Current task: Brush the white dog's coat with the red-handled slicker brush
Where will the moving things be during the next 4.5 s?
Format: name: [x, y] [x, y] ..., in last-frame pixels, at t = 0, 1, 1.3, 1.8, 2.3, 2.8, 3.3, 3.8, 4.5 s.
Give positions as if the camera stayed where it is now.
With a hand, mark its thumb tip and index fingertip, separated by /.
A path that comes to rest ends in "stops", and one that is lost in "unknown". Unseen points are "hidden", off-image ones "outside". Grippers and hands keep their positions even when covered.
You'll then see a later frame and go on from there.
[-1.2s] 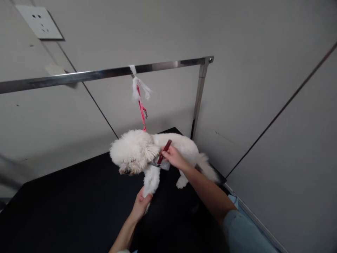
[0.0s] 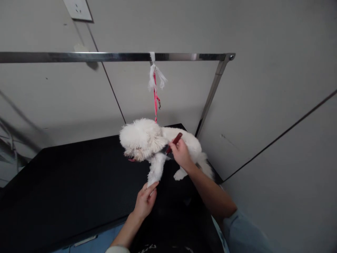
red-handled slicker brush: [171, 147] [167, 152] [164, 154] [173, 153] [156, 175] [164, 163] [169, 161] [158, 185] [171, 163]
left hand: [155, 189]/[159, 182] [150, 193]/[153, 192] [149, 193]/[149, 188] [144, 189]/[145, 182] [132, 190]/[127, 199] [133, 186]/[129, 198] [146, 191]/[146, 195] [155, 196]/[152, 199] [149, 195]/[151, 201]
right hand: [167, 149]/[168, 147] [165, 152]/[164, 151] [163, 154]/[162, 153] [171, 158]/[170, 158] [167, 161]/[167, 162] [166, 161]/[166, 161] [167, 162]/[168, 162] [163, 169]/[164, 169] [169, 168]/[169, 168]

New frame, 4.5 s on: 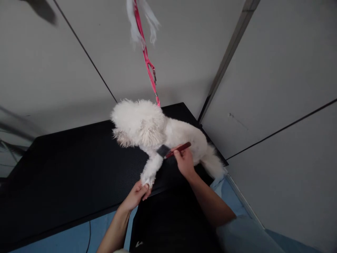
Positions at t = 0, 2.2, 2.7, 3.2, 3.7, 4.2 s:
red-handled slicker brush: [172, 152] hidden [182, 142] [174, 147] [161, 180] [168, 169]
fluffy white dog: [162, 134] [169, 137] stops
left hand: [149, 185]/[151, 189] [163, 192]/[163, 186] [158, 193]/[159, 187] [152, 192]/[154, 193] [152, 192]/[156, 193] [158, 191]/[159, 188]

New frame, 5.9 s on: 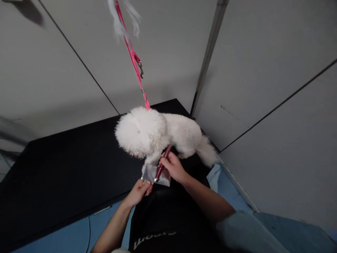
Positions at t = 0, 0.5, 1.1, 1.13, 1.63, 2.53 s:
red-handled slicker brush: [160, 169] [172, 176] [164, 205] [165, 205] [168, 184] [174, 147]
left hand: [150, 180]/[152, 186] [157, 177]/[158, 183] [146, 153]/[149, 151] [143, 154]/[148, 152] [128, 163]/[136, 158] [112, 165]/[119, 158]
right hand: [165, 152]/[165, 152] [163, 160]/[164, 162] [160, 200]/[162, 202] [160, 199]/[162, 200] unknown

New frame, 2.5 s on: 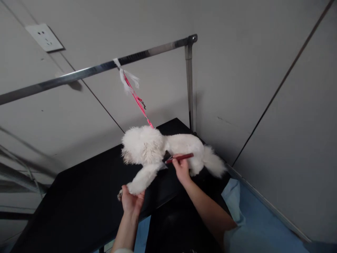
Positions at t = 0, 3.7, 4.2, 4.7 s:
red-handled slicker brush: [174, 160] [175, 175] [171, 183] [175, 164]
fluffy white dog: [162, 150] [177, 146] [180, 143] [177, 139]
left hand: [124, 185]/[129, 177] [163, 154]/[161, 145] [181, 142]/[181, 121] [174, 134]/[174, 126]
right hand: [167, 163]/[169, 162] [169, 185]/[171, 181] [167, 178]/[169, 176] [168, 179]/[171, 176]

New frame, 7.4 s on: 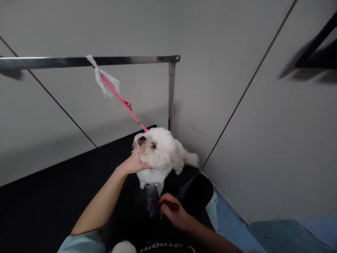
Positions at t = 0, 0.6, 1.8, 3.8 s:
red-handled slicker brush: [159, 202] [153, 179] [151, 202] [151, 174]
fluffy white dog: [160, 155] [157, 152] [156, 156] [151, 155]
left hand: [153, 161]/[154, 144] [150, 150]/[152, 145] [144, 150]/[146, 145] [140, 152]/[133, 146]
right hand: [164, 205]/[160, 202] [152, 195]/[155, 191] [148, 201]/[150, 199] [153, 170]/[152, 169]

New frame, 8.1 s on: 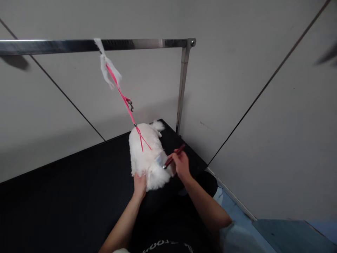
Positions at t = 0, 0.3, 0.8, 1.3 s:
left hand: [145, 168]/[145, 165] [145, 169]/[146, 170] [144, 170]/[147, 169] [159, 174]/[152, 170]

